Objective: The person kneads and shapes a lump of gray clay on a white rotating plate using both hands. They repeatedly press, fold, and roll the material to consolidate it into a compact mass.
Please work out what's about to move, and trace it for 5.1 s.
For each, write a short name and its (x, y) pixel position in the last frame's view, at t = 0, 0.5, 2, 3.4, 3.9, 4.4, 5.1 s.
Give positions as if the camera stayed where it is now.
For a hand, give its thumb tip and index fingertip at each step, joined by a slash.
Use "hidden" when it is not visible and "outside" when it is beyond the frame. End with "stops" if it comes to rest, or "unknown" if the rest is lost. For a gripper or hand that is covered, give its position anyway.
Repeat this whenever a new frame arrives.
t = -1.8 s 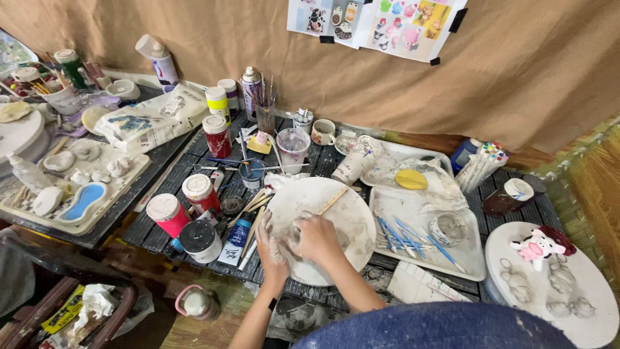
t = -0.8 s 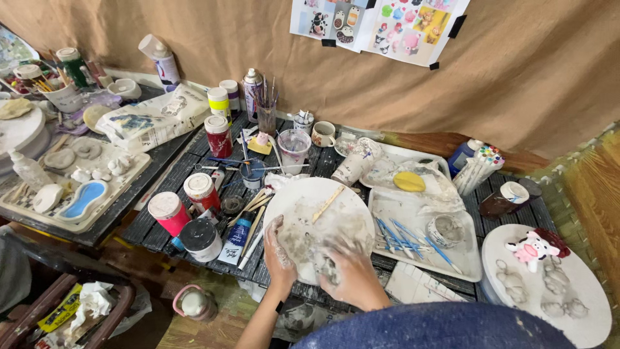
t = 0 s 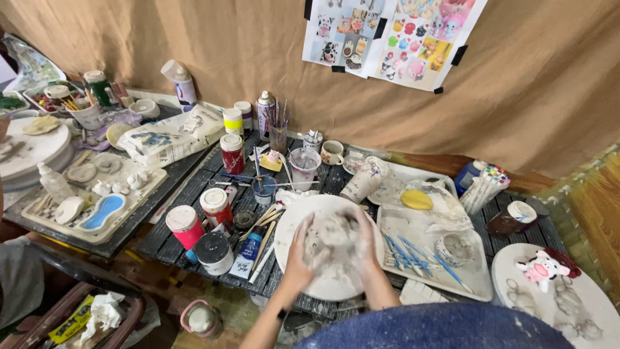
gray clay lump: (332, 237) (302, 205) (297, 246) (317, 253) (329, 251) (331, 251) (323, 239)
left hand: (331, 250)/(312, 215) (295, 203)/(296, 196) (238, 226)/(263, 224) (272, 229)/(283, 212) (317, 235)/(315, 234) (320, 235)/(314, 238) (278, 244)/(273, 224)
right hand: (359, 208)/(342, 212) (310, 191)/(309, 182) (288, 236)/(299, 235) (315, 279)/(327, 232) (323, 259)/(333, 237) (322, 265)/(343, 227) (320, 246)/(319, 239)

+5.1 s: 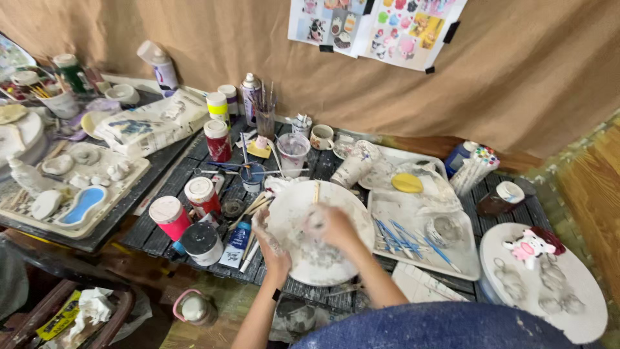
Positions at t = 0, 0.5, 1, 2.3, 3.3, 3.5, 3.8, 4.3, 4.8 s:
gray clay lump: (314, 225) (348, 232) (323, 245) (346, 247) (346, 247) (346, 247) (344, 252) (341, 254) (344, 259)
left hand: (267, 233)/(262, 211) (276, 231)/(268, 210) (274, 227)/(275, 210) (279, 217)/(323, 201) (269, 221)/(326, 205) (258, 217)/(308, 199) (276, 219)/(314, 212) (282, 212)/(323, 202) (294, 197)/(358, 187)
right hand: (310, 232)/(310, 225) (339, 223)/(349, 216) (311, 248)/(328, 229) (333, 234)/(334, 226) (355, 233)/(356, 223) (352, 249)/(358, 230) (337, 271)/(350, 235) (336, 264)/(350, 236) (356, 236)/(358, 224)

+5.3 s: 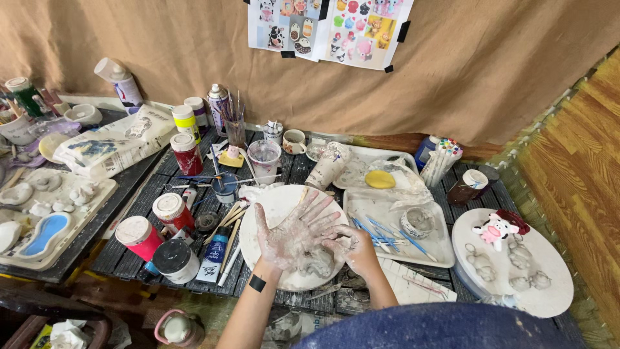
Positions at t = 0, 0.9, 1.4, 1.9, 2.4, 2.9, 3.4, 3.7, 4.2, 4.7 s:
gray clay lump: (318, 262) (318, 262) (311, 254) (311, 257) (309, 251) (309, 256) (312, 260) (311, 258) (308, 254) (306, 262)
left hand: (251, 203)/(318, 191) (212, 211)/(266, 188) (248, 212)/(283, 209) (316, 251)/(319, 243) (314, 246)/(315, 237) (303, 280)/(301, 239) (308, 269)/(298, 244) (318, 267)/(309, 249) (319, 265)/(321, 257) (309, 273)/(298, 247)
right hand: (324, 245)/(327, 236) (328, 247)/(324, 237) (303, 270)/(307, 238) (302, 278)/(308, 250) (301, 274)/(308, 249) (309, 276)/(308, 250) (394, 217)/(362, 210) (381, 214)/(347, 210) (374, 219)/(343, 214) (307, 249)/(308, 245)

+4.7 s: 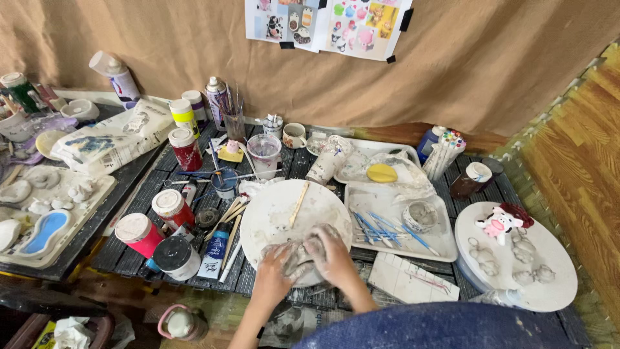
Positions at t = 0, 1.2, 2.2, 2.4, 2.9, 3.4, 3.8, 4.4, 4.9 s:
gray clay lump: (306, 258) (314, 240) (323, 234) (316, 216) (320, 220) (315, 225) (314, 248) (266, 211) (267, 216)
left hand: (309, 269)/(298, 242) (281, 251)/(274, 227) (278, 250)/(264, 227) (283, 252)/(268, 229) (280, 251)/(269, 227) (279, 248)/(267, 227) (275, 247)/(269, 227) (260, 230)/(241, 211) (263, 209)/(263, 208)
right hand: (306, 245)/(308, 240) (300, 239)/(317, 216) (300, 243)/(317, 206) (304, 229)/(315, 203) (307, 237)/(320, 195) (297, 218)/(308, 216) (304, 239)/(313, 235) (272, 187)/(270, 187) (273, 189)/(269, 198)

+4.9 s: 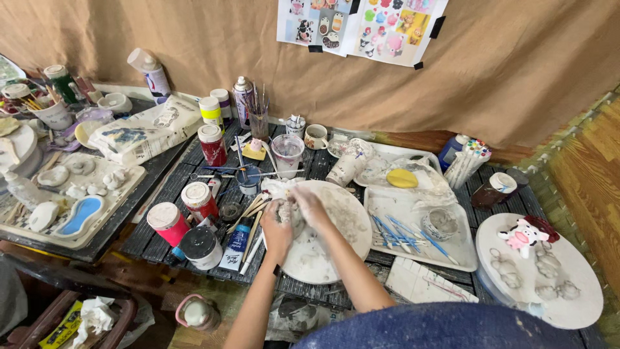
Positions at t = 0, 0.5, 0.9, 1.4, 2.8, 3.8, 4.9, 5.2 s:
gray clay lump: (289, 213) (293, 218) (292, 219) (300, 224) (304, 230) (281, 233) (301, 232) (301, 232)
left hand: (286, 206)/(286, 205) (285, 208)/(287, 211) (290, 208)/(282, 202) (305, 235)/(287, 191) (302, 227)/(294, 220) (265, 239)/(253, 223) (242, 230)/(292, 197) (255, 240)/(294, 203)
right hand: (296, 187)/(291, 195) (298, 192)/(295, 205) (296, 196)/(296, 195) (306, 241)/(302, 230) (308, 227)/(308, 218) (274, 230)/(275, 211) (311, 221)/(310, 205) (315, 225)/(314, 216)

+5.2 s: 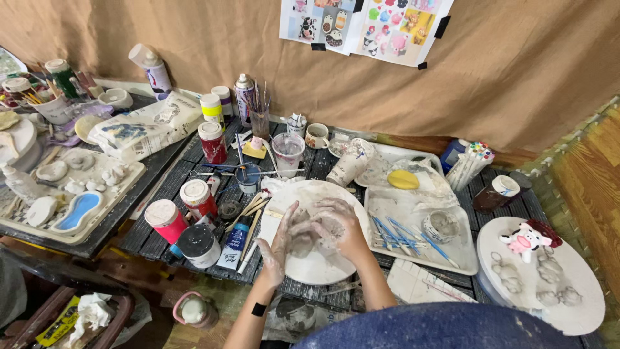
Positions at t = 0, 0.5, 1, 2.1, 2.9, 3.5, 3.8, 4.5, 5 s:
left hand: (255, 240)/(295, 203) (204, 242)/(247, 215) (211, 223)/(254, 200) (265, 221)/(323, 201) (300, 222)/(299, 221) (278, 227)/(276, 215) (259, 240)/(263, 225) (279, 215)/(302, 211) (281, 224)/(290, 211)
right hand: (316, 226)/(315, 217) (298, 239)/(304, 202) (299, 225)/(300, 205) (326, 239)/(327, 229) (299, 202)/(298, 218) (321, 199)/(306, 193) (333, 241)/(325, 246) (309, 207)/(308, 244) (356, 221)/(305, 227)

